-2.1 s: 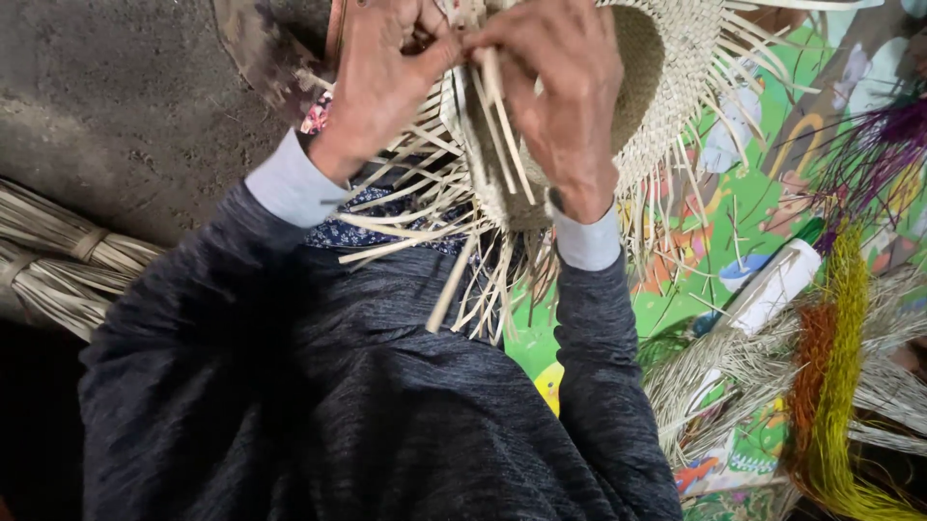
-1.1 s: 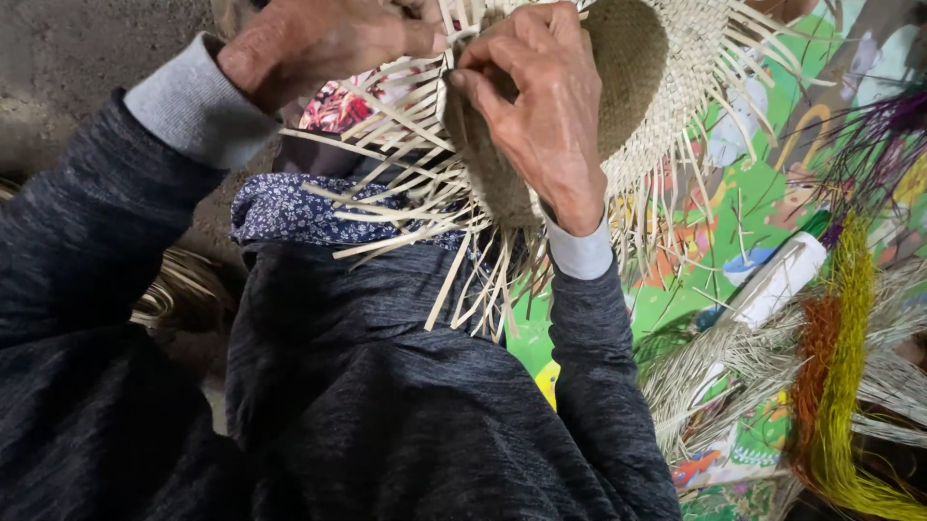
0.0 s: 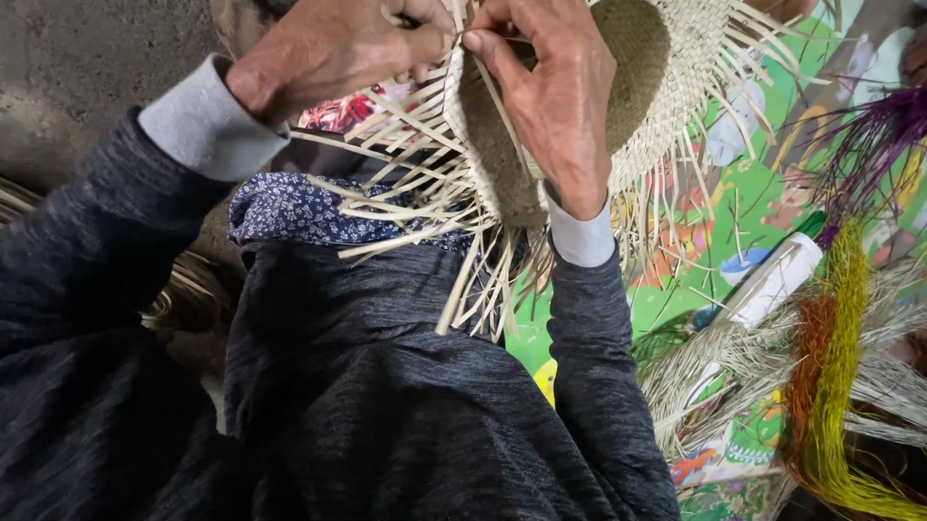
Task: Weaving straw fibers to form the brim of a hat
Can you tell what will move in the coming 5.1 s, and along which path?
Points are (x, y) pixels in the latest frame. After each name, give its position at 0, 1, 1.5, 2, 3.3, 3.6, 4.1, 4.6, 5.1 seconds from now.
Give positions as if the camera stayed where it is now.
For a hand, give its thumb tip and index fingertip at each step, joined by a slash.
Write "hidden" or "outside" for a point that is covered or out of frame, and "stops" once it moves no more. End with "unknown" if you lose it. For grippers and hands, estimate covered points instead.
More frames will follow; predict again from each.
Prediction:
partly woven straw hat: (605, 75) (613, 79) (614, 78) (582, 82) (610, 80) (621, 78) (617, 81) (608, 83) (611, 88)
left hand: (454, 46)/(437, 69) (447, 48)/(448, 74) (438, 59)/(441, 81) (406, 66)/(442, 73) (455, 33)/(417, 48) (473, 18)/(426, 35) (474, 46)/(425, 67) (481, 26)/(463, 51) (462, 40)/(470, 40)
right hand: (472, 36)/(484, 41) (474, 50)/(483, 61) (470, 37)/(489, 36) unknown

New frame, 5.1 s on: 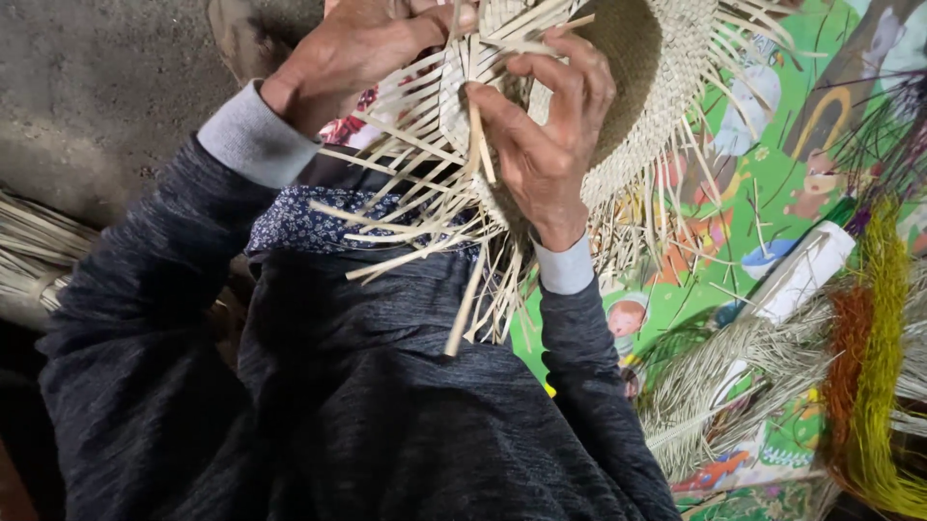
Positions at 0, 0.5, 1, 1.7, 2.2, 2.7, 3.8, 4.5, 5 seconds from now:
partly woven straw hat: (594, 80) (575, 78) (572, 79) (574, 80) (576, 81) (568, 84) (574, 89) (584, 86) (589, 91)
left hand: (441, 42)/(452, 42) (465, 22)/(462, 56) (468, 14)/(409, 43) (452, 16)/(425, 69) (449, 27)/(433, 49) (446, 14)/(415, 69) (469, 42)/(418, 74) (473, 71)/(481, 57) (464, 76)/(451, 60)
right hand: (471, 94)/(470, 85) (548, 70)/(578, 17) (567, 52)/outside (517, 46)/(526, 39) (540, 49)/(538, 35) (490, 58)/(509, 33) (491, 55)/(533, 17) (477, 89)/(482, 48) (499, 84)/(466, 42)

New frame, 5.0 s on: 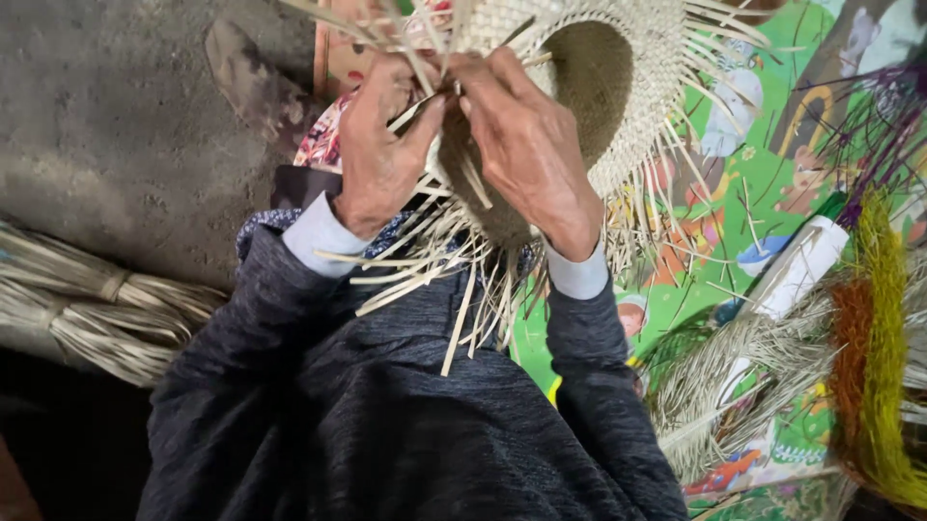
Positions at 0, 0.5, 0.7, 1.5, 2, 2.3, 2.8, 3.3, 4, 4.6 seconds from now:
partly woven straw hat: (565, 101) (561, 97) (556, 86) (553, 85) (533, 89) (543, 81) (542, 81) (543, 79) (532, 81) (549, 82)
left hand: (446, 92)/(432, 78) (436, 96)/(425, 66) (443, 83)/(403, 69) (399, 63)/(431, 44) (418, 96)/(412, 104) (414, 95)/(412, 101) (419, 88)/(413, 107) (409, 75)/(408, 97) (409, 71)/(388, 99) (423, 70)/(431, 71)
right hand: (479, 98)/(445, 61) (485, 117)/(450, 53) (472, 89)/(468, 84) (452, 91)/(447, 48) (492, 85)/(489, 43) (419, 125)/(441, 113) (436, 90)/(432, 87) (432, 66)/(437, 68) (516, 9)/outside (423, 58)/(420, 29)

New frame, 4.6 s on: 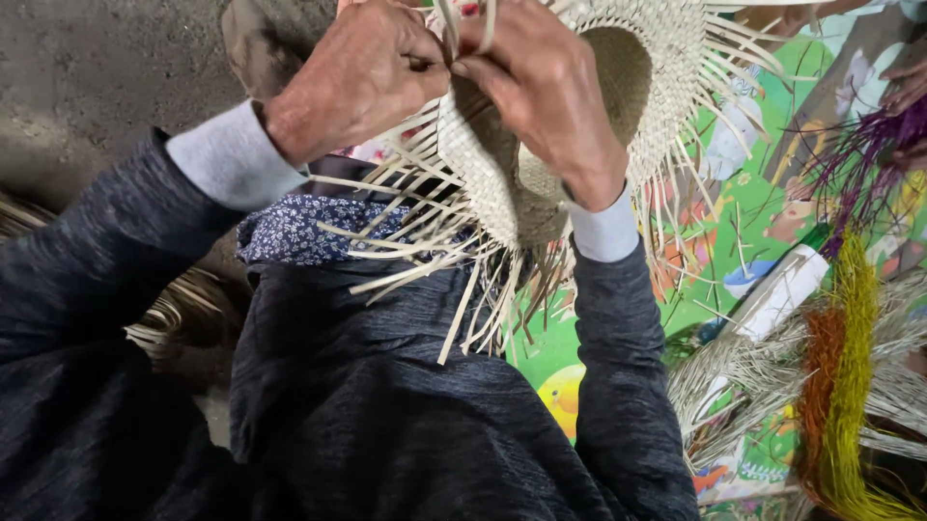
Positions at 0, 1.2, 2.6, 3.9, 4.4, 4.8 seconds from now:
left hand: (455, 74)/(463, 76) (438, 73)/(444, 95) (473, 68)/(426, 80) (472, 30)/(449, 63) (444, 72)/(434, 81) (446, 71)/(434, 84)
right hand: (457, 63)/(459, 33) (461, 75)/(469, 58) (508, 50)/(522, 51) (472, 77)/(469, 65) (484, 92)/(481, 47) (441, 107)/(474, 106)

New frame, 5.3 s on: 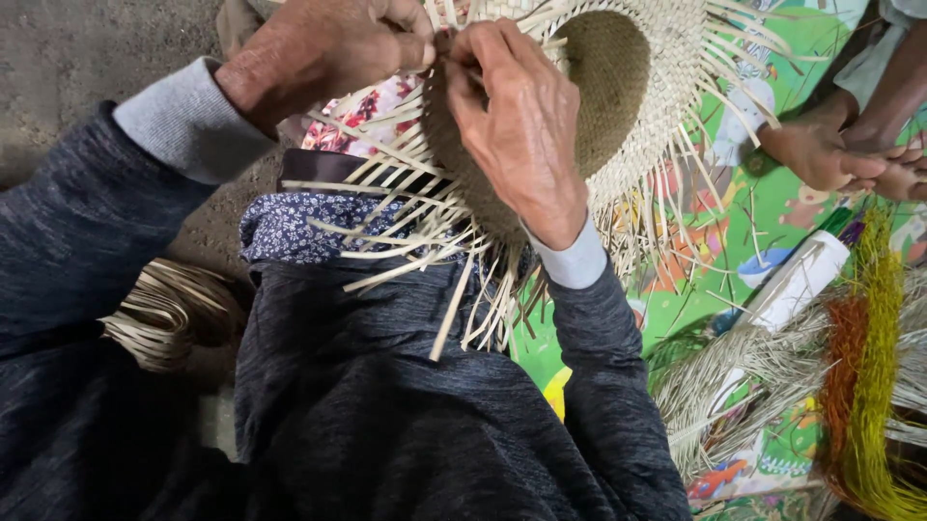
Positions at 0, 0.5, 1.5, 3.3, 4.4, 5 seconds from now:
partly woven straw hat: (579, 90) (588, 88) (572, 89) (582, 95) (598, 95) (602, 90)
left hand: (420, 55)/(419, 68) (409, 58)/(389, 73) (449, 44)/(436, 76) (445, 49)/(428, 65) (445, 53)/(405, 54) (460, 22)/(426, 52)
right hand: (455, 64)/(464, 62) (457, 40)/(471, 52) (500, 26)/outside (466, 9)/(517, 36) outside/(525, 43) (499, 92)/(490, 70)

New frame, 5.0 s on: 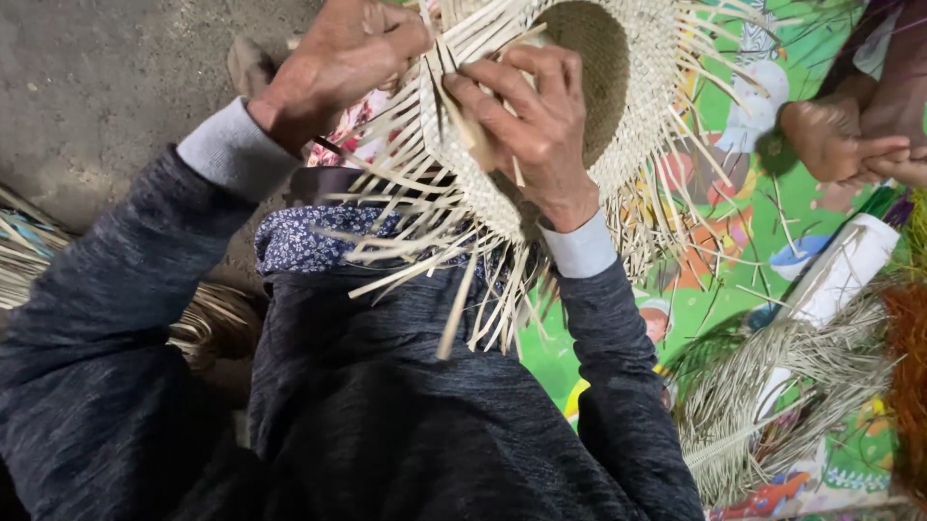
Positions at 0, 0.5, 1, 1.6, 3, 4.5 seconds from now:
partly woven straw hat: (568, 84) (567, 88) (591, 98) (712, 107) (704, 118) (573, 6)
left hand: (432, 38)/(398, 67) (443, 41)/(396, 65) (495, 44)/(441, 61) (700, 60)/(660, 86) (717, 256)/(776, 235) (394, 21)/(370, 70)
right hand: (465, 95)/(456, 75) (484, 79)/(473, 68) unknown

